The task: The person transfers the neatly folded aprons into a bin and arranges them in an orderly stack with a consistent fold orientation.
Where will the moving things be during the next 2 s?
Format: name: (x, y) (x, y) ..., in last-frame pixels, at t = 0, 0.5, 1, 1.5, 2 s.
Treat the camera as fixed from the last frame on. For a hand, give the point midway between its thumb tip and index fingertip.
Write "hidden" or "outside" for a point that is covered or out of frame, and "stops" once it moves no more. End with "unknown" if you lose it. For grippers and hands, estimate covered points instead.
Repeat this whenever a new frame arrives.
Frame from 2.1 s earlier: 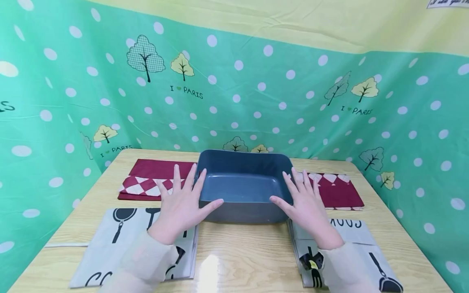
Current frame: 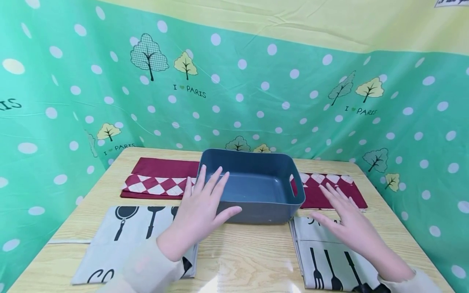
left hand: (231, 192) (242, 200) (258, 212) (266, 221) (271, 224)
right hand: (315, 200) (329, 204) (348, 205) (362, 210) (371, 215)

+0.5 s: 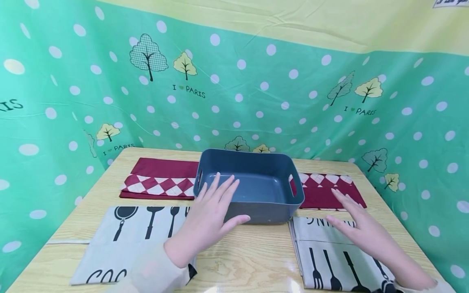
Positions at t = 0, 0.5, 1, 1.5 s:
left hand: (241, 200) (257, 212) (265, 221) (270, 224)
right hand: (329, 204) (347, 205) (361, 209) (370, 215)

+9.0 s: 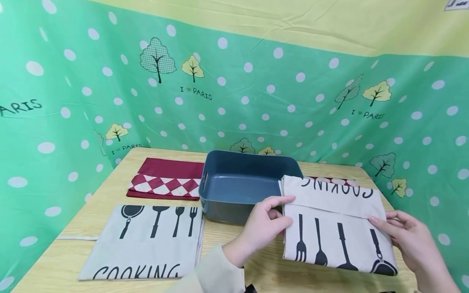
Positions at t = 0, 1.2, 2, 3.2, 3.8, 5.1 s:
white folded apron with utensil print: (335, 223) (306, 208) (286, 194) (266, 176) (261, 172) (256, 174)
left hand: (292, 211) (259, 187) (240, 174) (224, 160) (220, 155) (218, 159)
right hand: (375, 222) (348, 201) (328, 188) (303, 168) (297, 163) (290, 165)

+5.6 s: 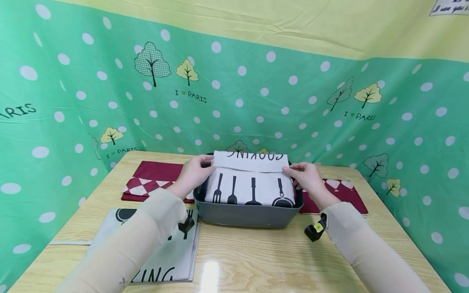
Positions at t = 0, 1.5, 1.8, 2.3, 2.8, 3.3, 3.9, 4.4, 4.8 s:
white folded apron with utensil print: (250, 178) (243, 192) stops
left hand: (211, 161) (212, 165) (205, 168) (196, 175) (186, 180) (176, 186) (164, 194) (157, 196) (152, 199)
right hand: (285, 168) (276, 166) (270, 169) (263, 173) (256, 180) (247, 187) (237, 197) (227, 205) (221, 211)

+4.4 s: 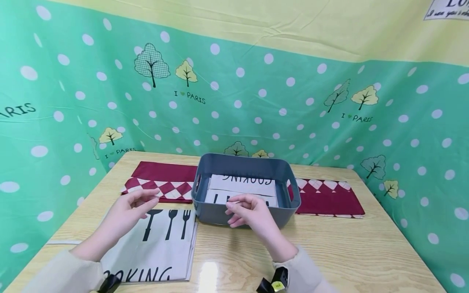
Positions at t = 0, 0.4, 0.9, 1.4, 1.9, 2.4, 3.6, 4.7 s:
left hand: (155, 196) (150, 199) (147, 205) (137, 210) (127, 212) (122, 211) (103, 210) (102, 216)
right hand: (225, 205) (219, 211) (211, 216) (204, 222) (201, 225) (197, 231) (193, 238) (190, 236)

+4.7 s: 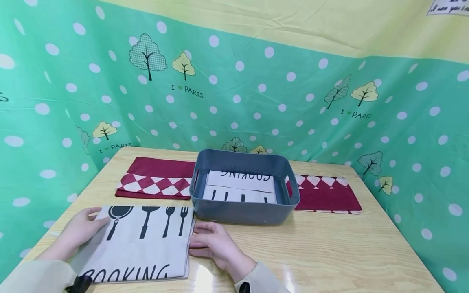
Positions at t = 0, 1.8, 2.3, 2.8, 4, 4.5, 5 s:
white folded apron with utensil print: (136, 242) (134, 245) (133, 244) (127, 241) (115, 233) (126, 225) (137, 221)
right hand: (188, 234) (178, 244) (177, 240) (176, 239) (172, 236) (184, 227) (196, 218)

